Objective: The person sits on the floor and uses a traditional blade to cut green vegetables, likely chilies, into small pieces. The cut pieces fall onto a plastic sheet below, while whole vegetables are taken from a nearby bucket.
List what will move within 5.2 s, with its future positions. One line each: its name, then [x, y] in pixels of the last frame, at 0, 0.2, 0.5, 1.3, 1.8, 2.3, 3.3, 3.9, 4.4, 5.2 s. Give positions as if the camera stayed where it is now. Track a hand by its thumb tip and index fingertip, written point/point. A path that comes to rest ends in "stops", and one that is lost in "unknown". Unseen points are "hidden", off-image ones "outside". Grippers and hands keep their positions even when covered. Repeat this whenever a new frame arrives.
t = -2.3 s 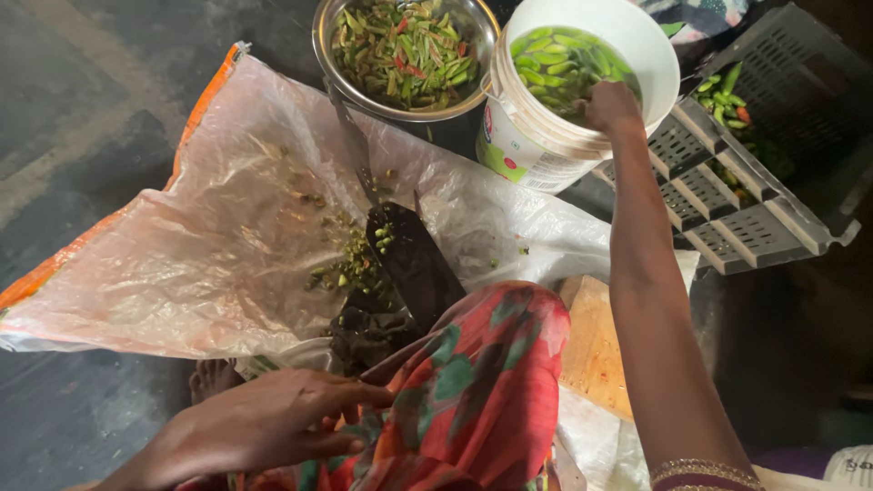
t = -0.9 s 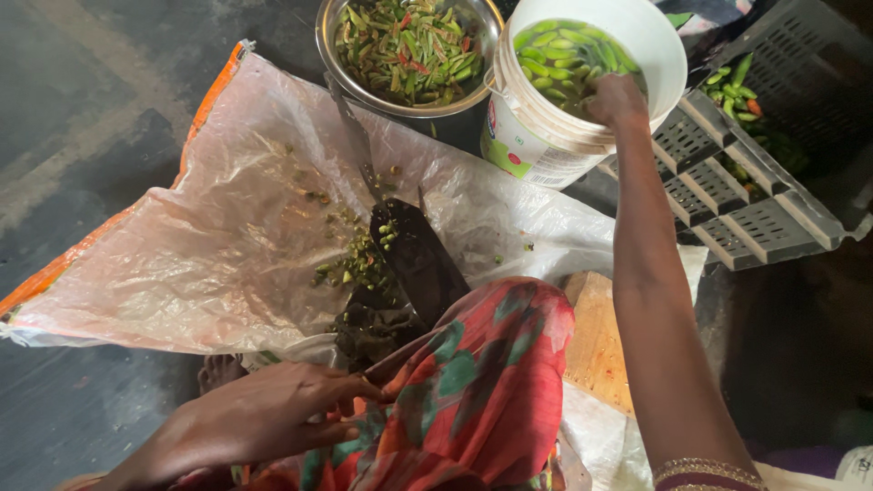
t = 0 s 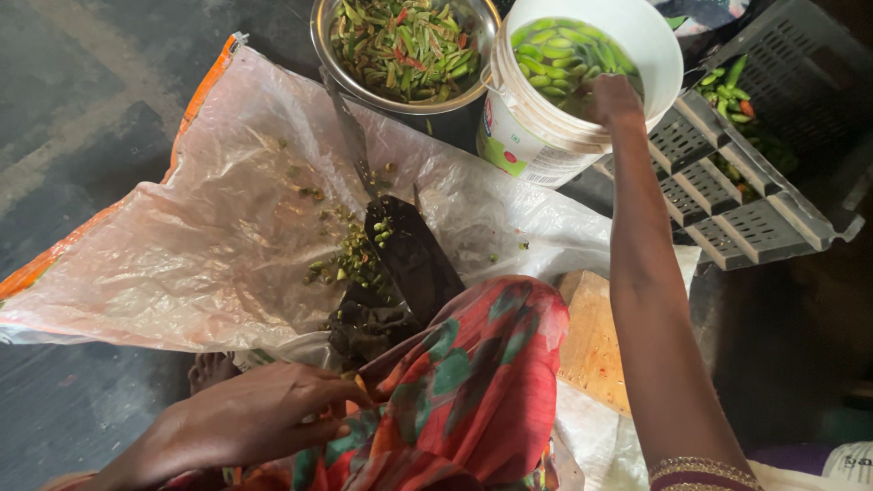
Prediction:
small green gourd: hidden hidden hidden hidden [608, 50] [603, 60] [601, 84] [584, 104] [385, 209] [368, 205]
left hand: [346, 430]/[368, 402] [346, 431]/[371, 397] [346, 429]/[377, 392] [361, 415]/[380, 386] [351, 419]/[376, 386] [352, 426]/[388, 391] [358, 424]/[395, 392] [374, 431]/[397, 413] [338, 223]/[341, 208] [356, 207]/[359, 199]
right hand: [587, 111]/[573, 95] [578, 107]/[573, 101] [588, 103]/[576, 99] [594, 79]/[593, 64] [613, 59]/[622, 42] [603, 59]/[610, 46] [602, 81]/[606, 60] [607, 74]/[587, 70] [389, 218]/[382, 202] [377, 205]/[371, 191]

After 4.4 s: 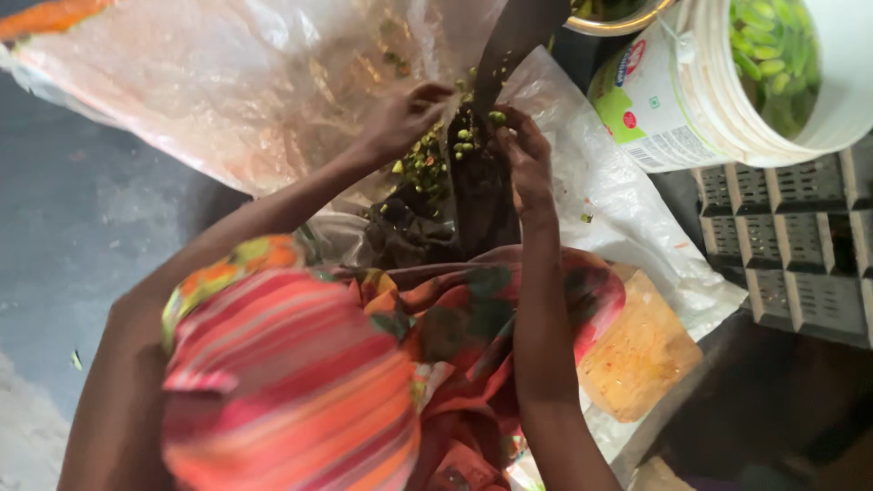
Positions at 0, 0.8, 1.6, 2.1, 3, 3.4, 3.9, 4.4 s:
small green gourd: [499, 120] [488, 106] [493, 95] [499, 110] [489, 110] [477, 109] [482, 106] [485, 105]
left hand: [445, 109]/[451, 94] [477, 103]/[481, 94] [477, 95]/[482, 87] [469, 126]/[473, 116] [460, 111]/[464, 106] [459, 115]/[455, 105] [468, 113]/[468, 98] [469, 102]/[472, 90]
right hand: [499, 131]/[499, 111] [496, 111]/[496, 93] [496, 106]/[501, 80] [496, 119]/[498, 99] [476, 105]/[481, 90] [481, 122]/[493, 86] [487, 118]/[491, 92] [487, 106]/[486, 82]

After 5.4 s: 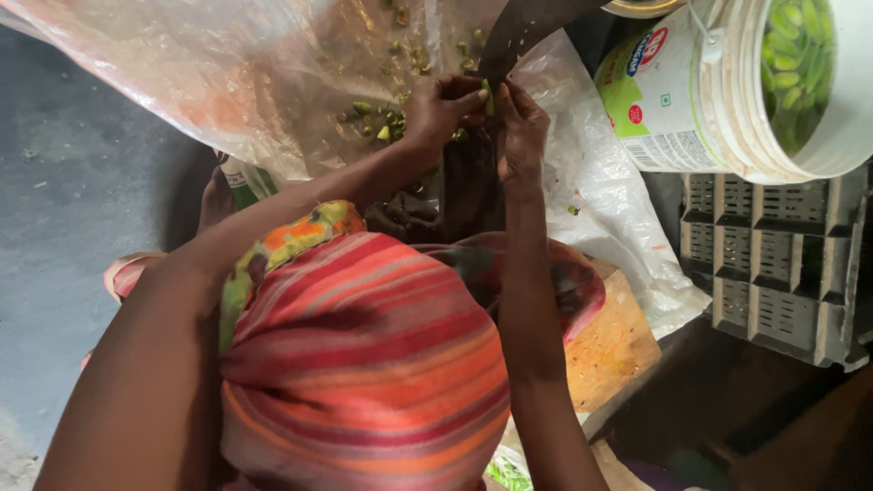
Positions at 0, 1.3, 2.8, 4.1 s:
small green gourd: [488, 100] [490, 100] [501, 84] [486, 97]
left hand: [478, 91]/[479, 86] [482, 90]/[482, 88] [496, 95]/[492, 82] [471, 80]/[475, 92]
right hand: [503, 89]/[492, 77] [499, 95]/[492, 84] [507, 105]/[507, 80] [524, 87]/[500, 91]

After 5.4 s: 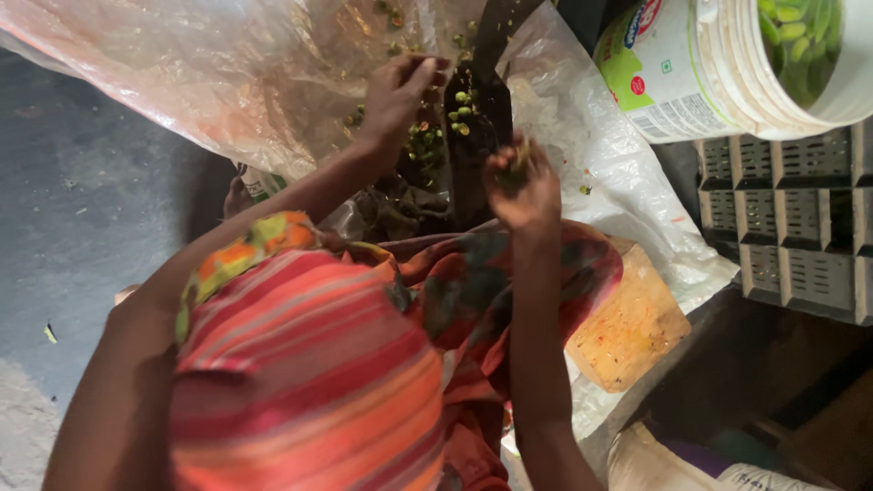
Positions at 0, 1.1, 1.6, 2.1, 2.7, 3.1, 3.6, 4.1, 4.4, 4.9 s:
handful of green gourds: hidden hidden hidden hidden hidden outside [789, 9] [782, 22] [804, 1] [831, 17]
left hand: [430, 62]/[445, 65] [449, 97]/[460, 91] [432, 110]/[438, 100] [436, 125]/[445, 113] [429, 129]/[439, 121] [426, 126]/[435, 119] [400, 120]/[411, 113] [390, 125]/[403, 120] [409, 132]/[422, 127] [401, 132]/[413, 125]
right hand: [536, 141]/[522, 136] [558, 222]/[561, 212] [554, 245]/[556, 242] [751, 298]/[736, 288] [754, 46]/[761, 33] [761, 12]/outside [739, 2]/[729, 3] [775, 1]/[746, 11] outside outside

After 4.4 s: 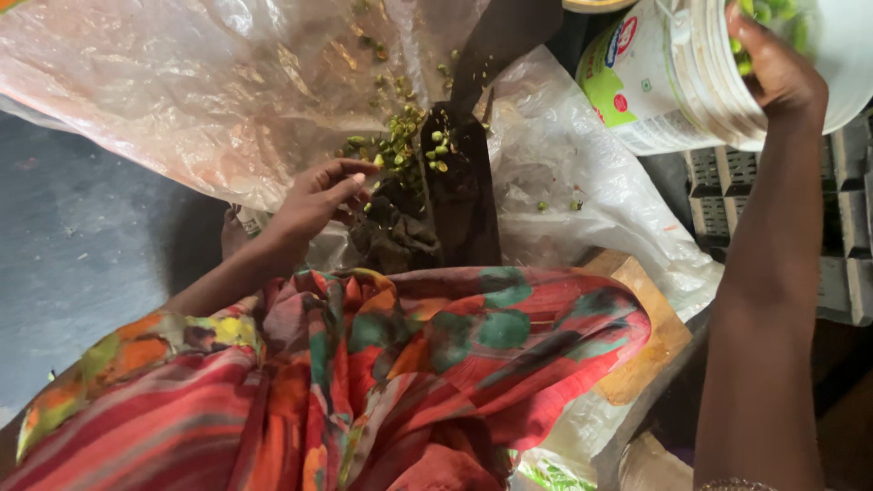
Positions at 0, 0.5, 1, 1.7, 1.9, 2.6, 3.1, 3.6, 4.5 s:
handful of green gourds: [764, 30] [790, 49] [347, 162] [299, 125] stops
small green gourd: hidden hidden hidden [307, 241] [306, 242] [475, 111] [466, 96] [451, 124] [452, 126]
left hand: [360, 177]/[376, 171] [354, 176]/[368, 167] [313, 138]/[331, 139] [303, 123]/[296, 112] [299, 127]/[294, 115] [443, 109]/[446, 96] [431, 105]/[436, 95] [434, 115]/[440, 104] [436, 130]/[436, 118]
right hand: [735, 19]/[719, 20] [822, 21]/[785, 17] [344, 158]/[336, 150] [327, 269]/[305, 248] [312, 261]/[304, 252] [472, 125]/[485, 100] [455, 103]/[462, 84] [453, 138]/[458, 105] [467, 129]/[462, 112]

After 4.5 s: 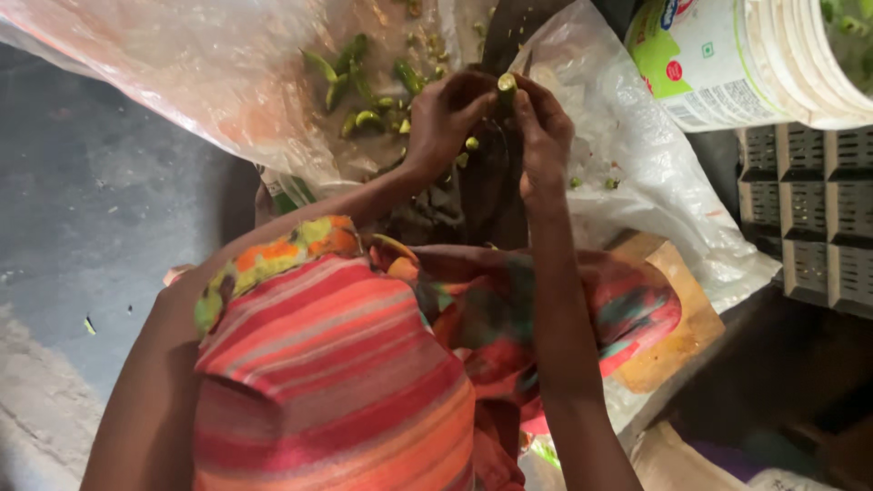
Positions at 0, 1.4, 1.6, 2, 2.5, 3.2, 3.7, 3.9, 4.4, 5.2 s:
small green gourd: [506, 89] [510, 69] [514, 74] [518, 72] [531, 58] [487, 82] [509, 71] [516, 71] [486, 94] [515, 94]
left hand: [490, 92]/[490, 80] [498, 71]/[504, 60] [499, 70]/[504, 58] [499, 64]/[505, 54] [514, 48]/[518, 29] [472, 73]/[478, 67] [496, 75]/[494, 61] [502, 70]/[503, 61] [483, 91]/[485, 88] [487, 93]/[494, 70]
right hand: [522, 92]/[517, 75] [525, 70]/[520, 52] [529, 73]/[526, 54] [538, 70]/[531, 51] [545, 56]/[543, 34] [517, 77]/[496, 68] [507, 89]/[518, 56] [524, 72]/[523, 49] [502, 90]/[496, 81] [507, 98]/[517, 75]

